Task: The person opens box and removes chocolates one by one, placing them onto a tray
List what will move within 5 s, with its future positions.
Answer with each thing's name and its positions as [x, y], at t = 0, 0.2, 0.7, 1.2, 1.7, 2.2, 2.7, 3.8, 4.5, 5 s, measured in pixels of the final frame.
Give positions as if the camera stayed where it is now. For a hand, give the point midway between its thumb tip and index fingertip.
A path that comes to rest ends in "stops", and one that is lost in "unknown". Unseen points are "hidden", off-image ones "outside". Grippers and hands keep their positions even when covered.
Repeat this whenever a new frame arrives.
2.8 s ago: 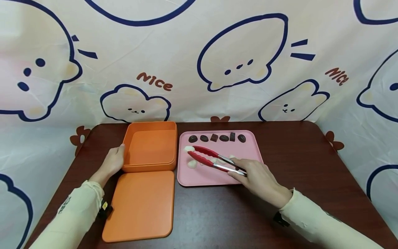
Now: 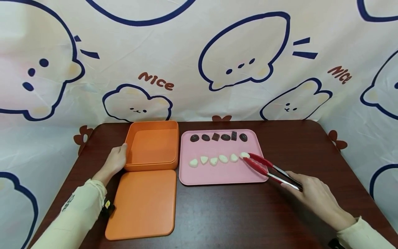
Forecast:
red-tipped metal tongs: [271, 172] [271, 172] [271, 173] [271, 170] [269, 167] [270, 158] [276, 151] [283, 148] stops
right hand: [278, 178] [278, 178] [279, 181] [279, 179] [274, 174] [276, 166] [281, 160] [285, 156] [284, 159] [281, 162]

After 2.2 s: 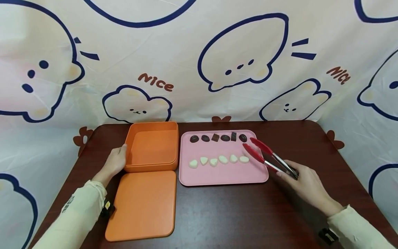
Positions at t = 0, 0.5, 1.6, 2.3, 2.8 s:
red-tipped metal tongs: [270, 158] [276, 151] [283, 148] stops
right hand: [276, 167] [281, 160] [285, 156] [283, 159] [281, 162]

